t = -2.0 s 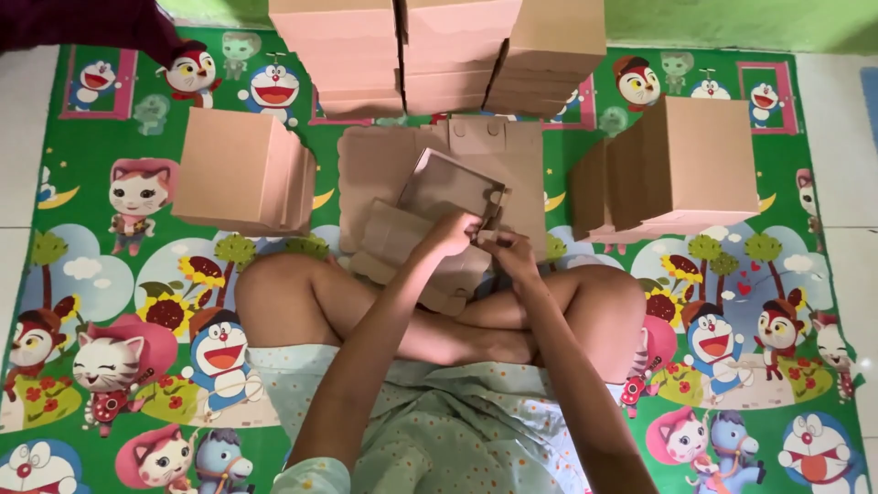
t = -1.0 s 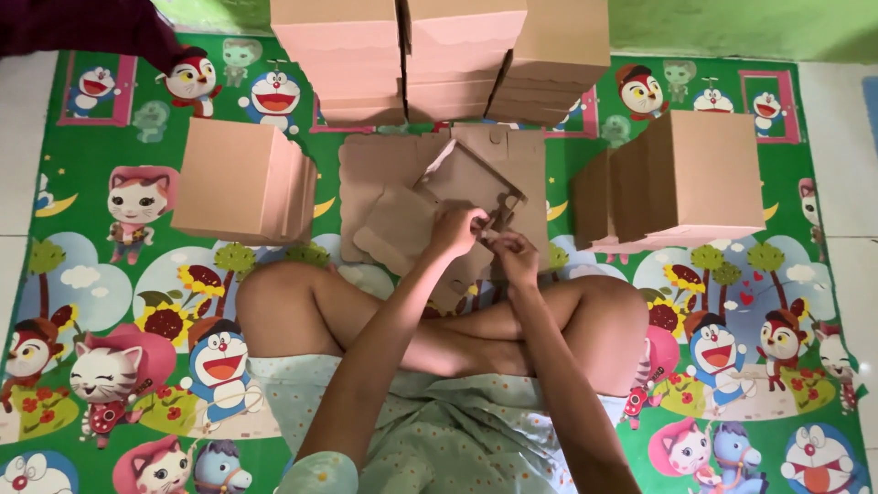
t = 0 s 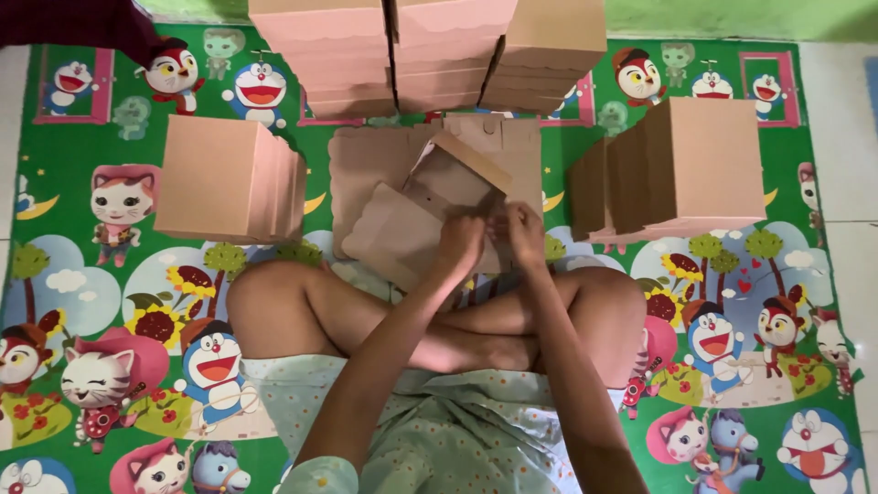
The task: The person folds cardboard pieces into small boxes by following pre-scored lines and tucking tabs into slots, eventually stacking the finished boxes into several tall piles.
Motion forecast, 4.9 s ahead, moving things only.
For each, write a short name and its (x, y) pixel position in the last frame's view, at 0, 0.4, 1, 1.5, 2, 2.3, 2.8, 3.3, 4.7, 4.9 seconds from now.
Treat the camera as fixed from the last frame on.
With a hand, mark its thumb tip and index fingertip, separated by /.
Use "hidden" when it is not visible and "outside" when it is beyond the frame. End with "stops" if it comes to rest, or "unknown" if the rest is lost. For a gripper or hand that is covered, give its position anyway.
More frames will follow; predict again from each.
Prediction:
small brown cardboard box: (432, 210) (432, 209) (425, 221) (425, 221) (405, 225) (410, 229) (404, 228) (406, 235) (423, 253) (427, 265)
left hand: (476, 234)/(477, 238) (485, 231)/(485, 245) (434, 278)/(430, 260) (448, 313)/(450, 291) (430, 291)/(426, 288) (442, 289)/(443, 284) (440, 289)/(443, 271) (453, 279)/(456, 280) (456, 280)/(437, 270) (437, 275)/(425, 276)
right hand: (510, 203)/(507, 205) (497, 194)/(508, 200) (491, 214)/(518, 203) (471, 269)/(471, 268) (446, 276)/(447, 280) (446, 282)/(449, 284) (442, 293)/(447, 286) (448, 289)/(449, 278) (474, 271)/(467, 260) (466, 278)/(468, 277)

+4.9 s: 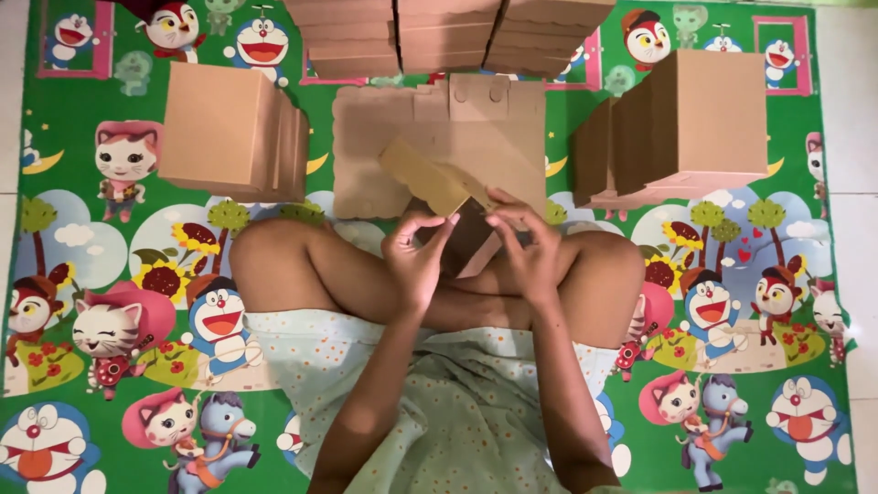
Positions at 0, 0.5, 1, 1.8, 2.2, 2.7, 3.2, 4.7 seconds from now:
small brown cardboard box: (446, 206) (432, 214) (428, 216) (423, 190) (465, 171) stops
left hand: (455, 218)/(443, 219) (468, 224)/(459, 217) (462, 227)/(454, 224) (450, 185)/(447, 189) (444, 181)/(445, 168) (424, 205)/(423, 215) (424, 246)/(425, 243) (423, 144)/(416, 107)
right hand: (486, 218)/(488, 216) (473, 216)/(476, 212) (468, 226)/(467, 217) (448, 200)/(461, 155) (497, 145)/(525, 114) (502, 198)/(515, 199) (494, 227)/(499, 210) (517, 145)/(518, 110)

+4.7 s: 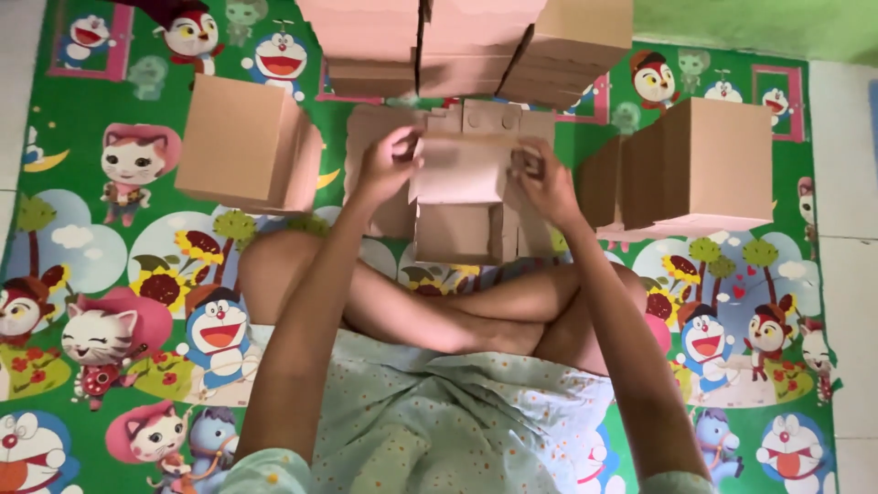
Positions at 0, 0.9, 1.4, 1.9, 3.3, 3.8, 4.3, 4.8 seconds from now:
small brown cardboard box: (461, 199) (456, 222) (458, 223) (738, 35) outside stops
flat pre-scored cardboard sheet: (450, 174) (450, 174) (450, 174) (450, 174) (464, 186) (464, 189) (451, 188) (453, 191)
left hand: (425, 165)/(420, 129) (418, 249)/(422, 219) (443, 239)/(424, 214) (462, 216)/(434, 187) (438, 272)/(460, 219) (440, 275)/(461, 219) (437, 274)/(456, 216) (435, 274)/(456, 227)
right hand: (518, 172)/(520, 139) (490, 264)/(484, 244) (495, 252)/(493, 229) (772, 96)/(795, 57) (512, 217)/(549, 206) (553, 209)/(561, 204) (503, 221)/(509, 208) (497, 161)/(516, 142)

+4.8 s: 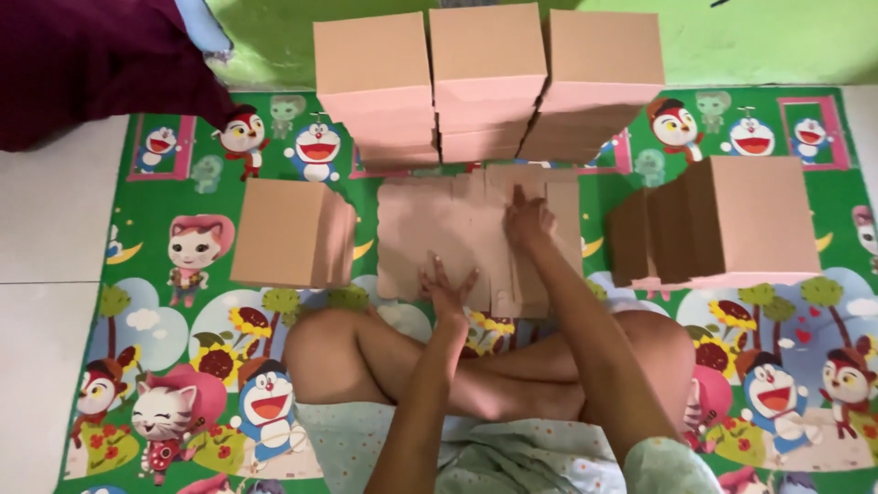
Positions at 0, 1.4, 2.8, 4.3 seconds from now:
flat pre-scored cardboard sheet: (466, 240) (471, 222) (448, 235) (465, 268)
left hand: (459, 320)/(475, 272) (473, 289)/(477, 256) (472, 305)/(455, 261) (423, 292)/(407, 283)
right hand: (509, 206)/(527, 187) (542, 243)/(553, 236) (462, 251)/(448, 229) (516, 316)/(509, 284)

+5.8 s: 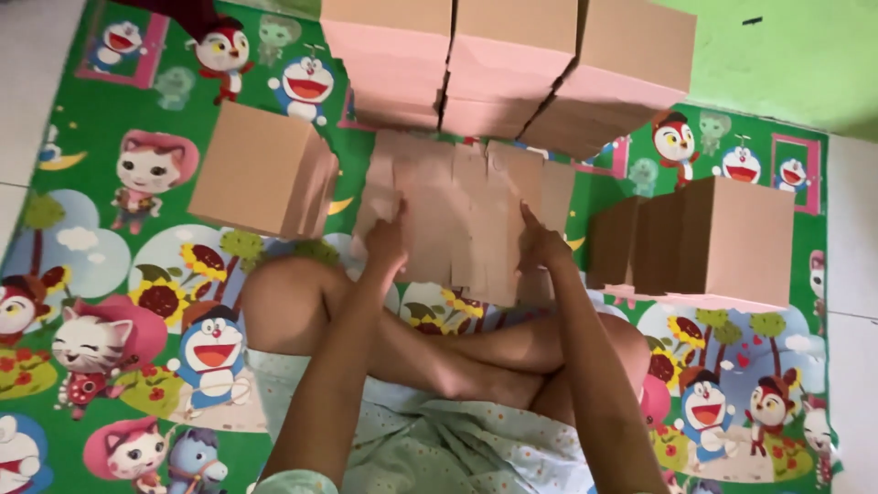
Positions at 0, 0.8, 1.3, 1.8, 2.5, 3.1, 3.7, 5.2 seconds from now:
flat pre-scored cardboard sheet: (464, 220) (467, 201) (482, 205) (491, 203) (477, 207) (483, 231) (485, 216) (467, 206)
left hand: (401, 251)/(402, 197) (411, 230)/(411, 199) (491, 258)/(487, 210) (477, 173)/(479, 137) (514, 150)/(505, 158) (463, 259)/(448, 232) (458, 300)/(452, 279) (488, 276)/(499, 257)
right hand: (511, 275)/(520, 200) (513, 234)/(522, 203) (501, 239)/(492, 208) (501, 244)/(493, 199) (498, 246)/(472, 210) (510, 267)/(479, 231) (496, 263)/(487, 246) (558, 260)/(544, 268)

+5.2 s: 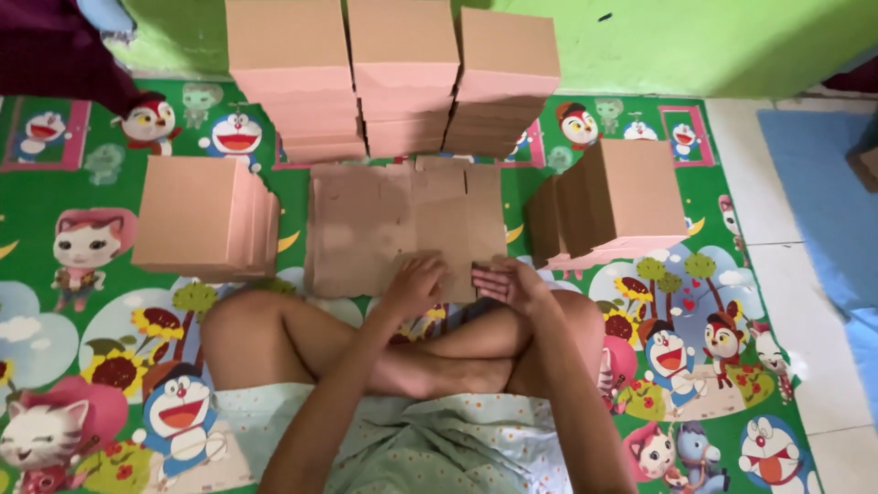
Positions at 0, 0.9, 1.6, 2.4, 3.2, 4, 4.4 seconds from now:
flat pre-scored cardboard sheet: (407, 231) (408, 236) (421, 222) (429, 222) (431, 226) (431, 223) (439, 225)
left hand: (441, 291)/(447, 271) (423, 262)/(428, 237) (413, 269)/(432, 256) (420, 277)/(427, 256) (412, 257)/(414, 231) (385, 276)/(413, 245) (398, 250)/(394, 248)
right hand: (497, 262)/(488, 272) (461, 285)/(475, 262) (474, 262)/(469, 239) (483, 282)/(475, 247) (471, 294)/(459, 247) (438, 288)/(437, 254) (442, 291)/(437, 257)

